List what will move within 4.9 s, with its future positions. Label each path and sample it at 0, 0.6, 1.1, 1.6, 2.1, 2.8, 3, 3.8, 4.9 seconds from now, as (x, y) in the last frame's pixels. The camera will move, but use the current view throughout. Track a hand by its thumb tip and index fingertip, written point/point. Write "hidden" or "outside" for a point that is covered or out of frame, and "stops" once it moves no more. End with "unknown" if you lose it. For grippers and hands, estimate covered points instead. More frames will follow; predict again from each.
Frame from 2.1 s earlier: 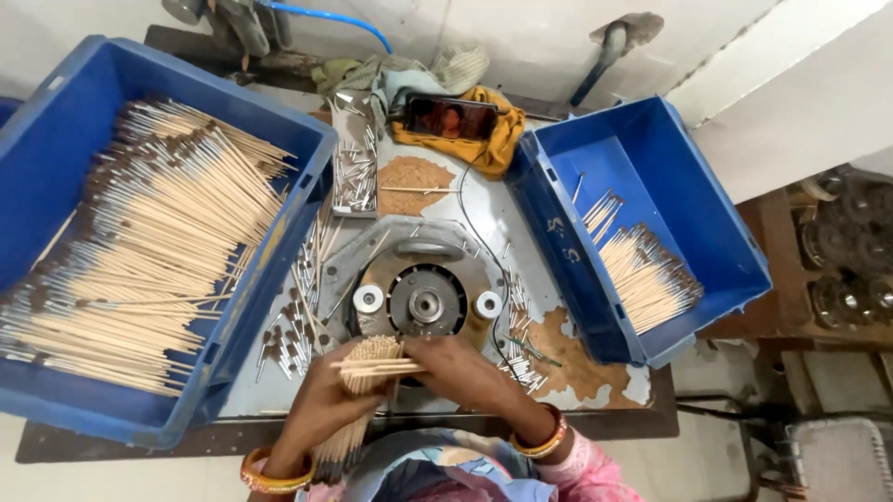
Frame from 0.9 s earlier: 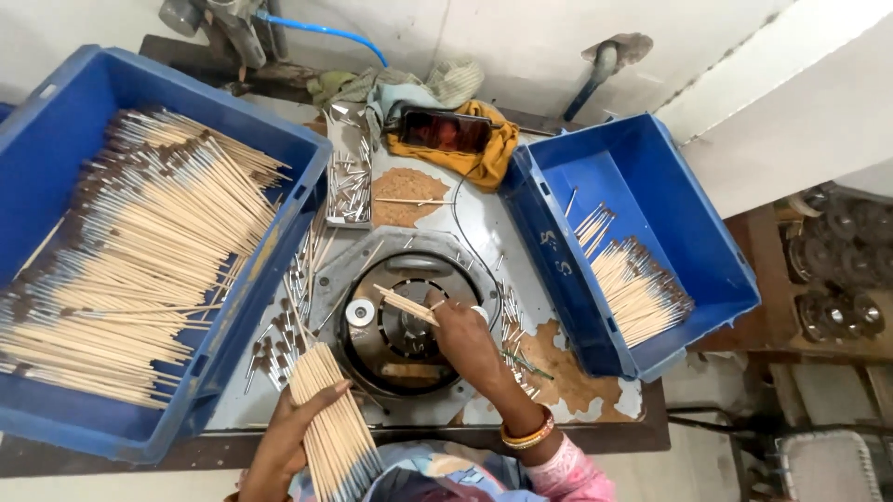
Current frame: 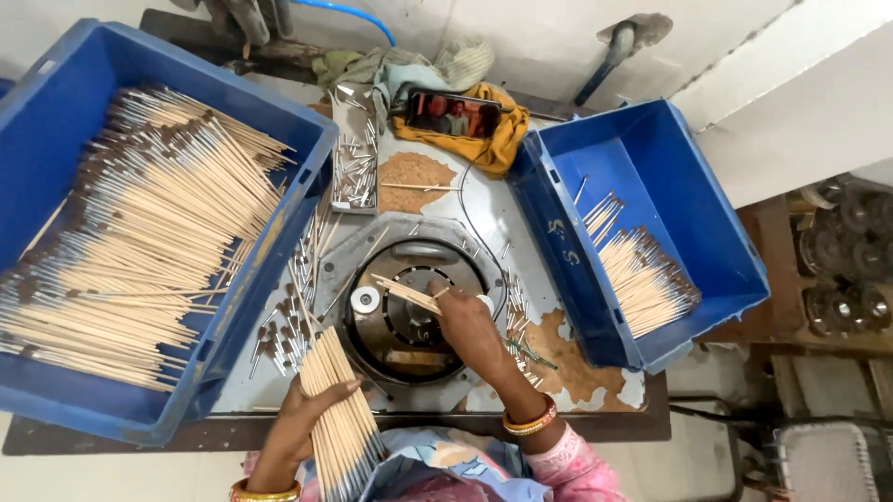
large bundle of wooden-handled paintbrushes: (340, 414) (347, 403) (341, 406) (335, 409) (351, 407) (349, 411) (355, 397) (353, 404) (350, 411)
small bunch of wooden-handled paintbrushes: (413, 296) (426, 294) (402, 336) (412, 298) (393, 365) (382, 353) (463, 308) (433, 341) (419, 297)
left hand: (353, 385)/(351, 367) (368, 379)/(355, 356) (365, 387)/(355, 359) (345, 374)/(348, 366) (386, 395)/(384, 358) (377, 388)/(366, 361) (379, 382)/(371, 354) (384, 386)/(375, 355) (357, 376)/(350, 359)
right hand: (442, 309)/(435, 290) (454, 314)/(455, 302) (413, 346)/(407, 326) (444, 311)/(435, 289) (416, 378)/(406, 356) (416, 356)/(405, 337) (434, 341)/(436, 325) (432, 362)/(427, 345) (458, 314)/(446, 292)

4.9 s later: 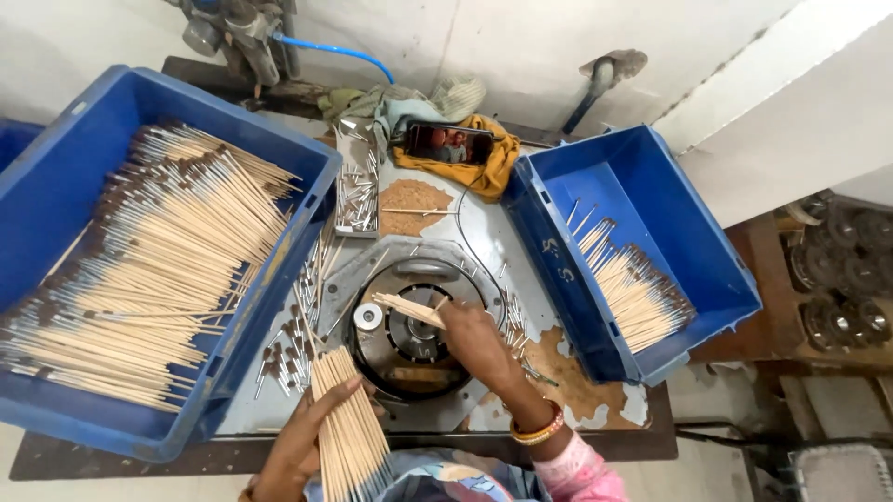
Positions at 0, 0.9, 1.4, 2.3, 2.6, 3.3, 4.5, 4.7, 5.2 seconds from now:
small bunch of wooden-handled paintbrushes: (416, 311) (412, 312) (386, 377) (402, 365) (414, 315) (429, 309) (410, 312) (392, 357) (411, 313)
left hand: (356, 389)/(349, 374) (348, 391)/(346, 380) (382, 402)/(375, 368) (381, 404)/(372, 366) (351, 388)/(349, 378) (369, 390)/(361, 376) (356, 402)/(348, 385) (373, 405)/(365, 383) (355, 395)/(348, 385)
right hand: (453, 326)/(441, 305) (441, 324)/(432, 300) (411, 384)/(404, 366) (407, 382)/(408, 364) (444, 329)/(433, 302) (449, 331)/(444, 310) (432, 325)/(428, 307) (421, 365)/(414, 343) (441, 326)/(433, 299)

